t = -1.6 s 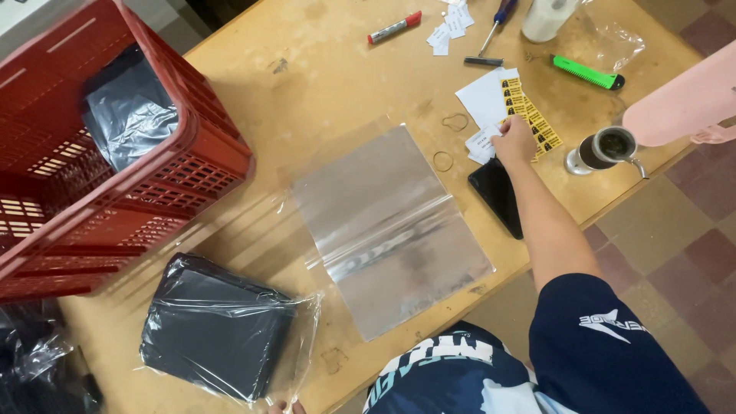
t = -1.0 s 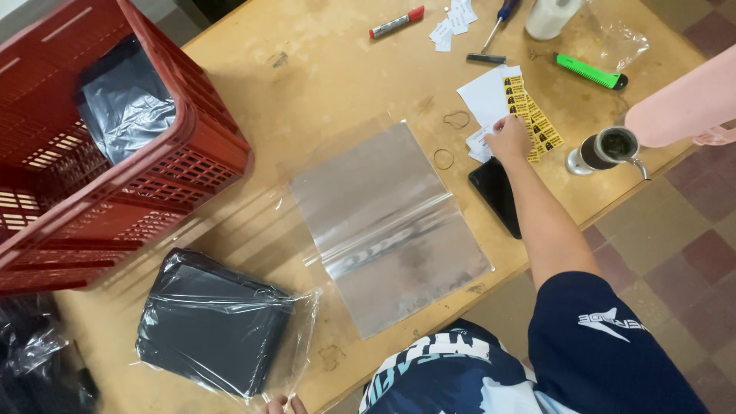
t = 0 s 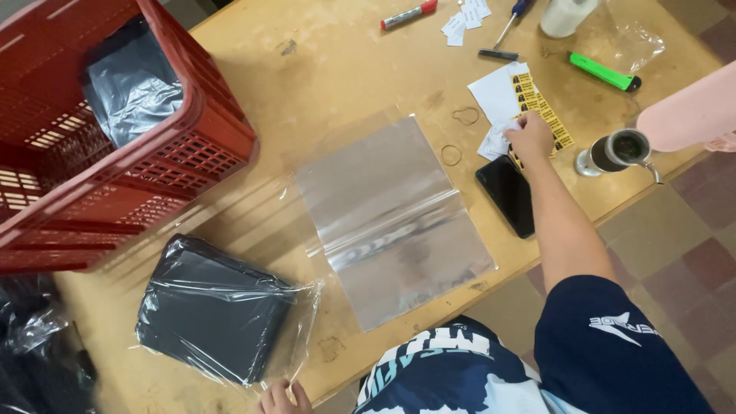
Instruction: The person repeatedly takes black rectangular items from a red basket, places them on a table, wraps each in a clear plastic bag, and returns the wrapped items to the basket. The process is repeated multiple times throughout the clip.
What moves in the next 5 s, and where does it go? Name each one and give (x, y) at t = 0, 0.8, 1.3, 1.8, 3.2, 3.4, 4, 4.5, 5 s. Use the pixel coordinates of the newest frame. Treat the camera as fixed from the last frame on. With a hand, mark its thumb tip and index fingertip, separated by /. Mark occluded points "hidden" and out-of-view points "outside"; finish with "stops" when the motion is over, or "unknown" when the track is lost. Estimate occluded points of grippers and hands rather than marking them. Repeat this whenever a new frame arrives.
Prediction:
black stack wrapped in clear bag: (215, 310) (220, 313) (222, 311) (226, 326) (116, 373) stops
small white paper label: (513, 125) (259, 328) (183, 308) (190, 314) hidden hidden hidden hidden hidden
thick stack of folded black bags: (132, 86) (132, 86) (132, 86) (132, 86) (148, 86) (159, 85) (169, 87) (141, 70) (105, 238)
red plastic basket: (109, 136) (109, 136) (109, 136) (109, 136) (80, 129) (78, 126) (83, 128) (64, 129) (74, 190)
left hand: (291, 382)/(289, 382) (304, 387)/(300, 389) (267, 406)/(267, 410) outside (135, 150)/(122, 156) (152, 131)/(139, 145) (149, 119)/(134, 123) (58, 41)/(32, 32) outside
right hand: (508, 133)/(518, 129) (265, 329)/(250, 317) (326, 301)/(326, 274) (260, 342)/(259, 309) (190, 164)/(146, 135) (177, 163)/(145, 136) (158, 166)/(141, 137) (126, 182)/(116, 151) (92, 219)/(65, 232)

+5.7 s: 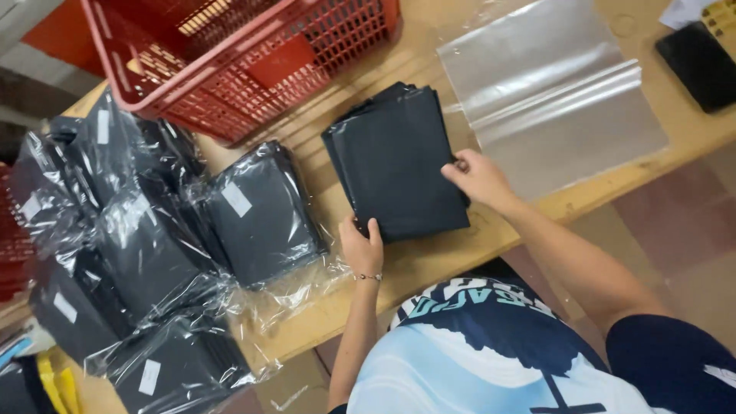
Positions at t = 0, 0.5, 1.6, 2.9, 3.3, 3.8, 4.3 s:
thick stack of folded black bags: (397, 164) (397, 164) (416, 164) (424, 169) (419, 163) (399, 152) (389, 153)
thin stack of folded black bags: hidden hidden hidden hidden hidden (420, 210) (461, 132)
left hand: (372, 219)/(355, 213) (357, 207)/(350, 212) (409, 237)/(387, 224) (470, 226)/(440, 194) (451, 209)/(426, 186) (408, 207)/(388, 193) (405, 228)/(394, 207)
right hand: (444, 169)/(455, 158) (433, 148)/(440, 142) (450, 191)/(470, 178) (463, 179)/(461, 183) (458, 173)/(455, 177) (429, 162)/(430, 161) (450, 80)/(446, 72)

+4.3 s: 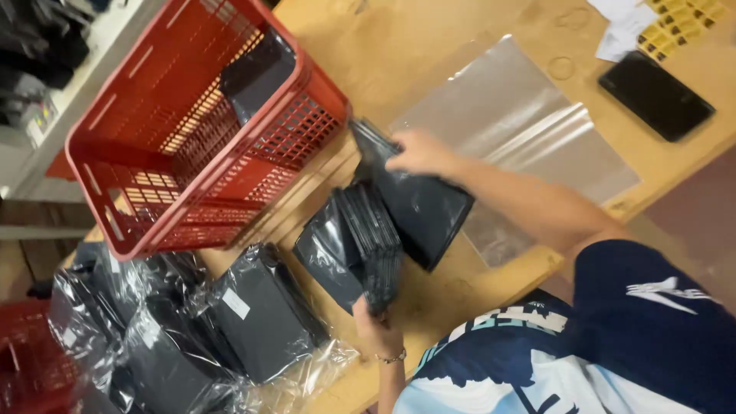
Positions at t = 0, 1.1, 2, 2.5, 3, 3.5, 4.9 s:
thick stack of folded black bags: (348, 247) (367, 242) (371, 241) (367, 239) (383, 264) (380, 271) (380, 271)
thin stack of folded black bags: (420, 201) (386, 56) stops
clear plastic bag: (523, 138) (523, 138) (523, 138) (523, 138) (523, 138) (480, 161) (498, 160)
left hand: (384, 308)/(368, 291) (406, 305)/(384, 293) (376, 322)/(381, 317) (384, 321)/(372, 313) (398, 345)/(372, 332) (479, 260)/(476, 247) (465, 185)/(449, 170)
right hand: (390, 168)/(387, 157) (417, 212)/(411, 202) (430, 249)/(435, 246) (425, 244)/(437, 235) (444, 276)/(453, 267) (497, 76)/(505, 51) (499, 100)/(501, 101)

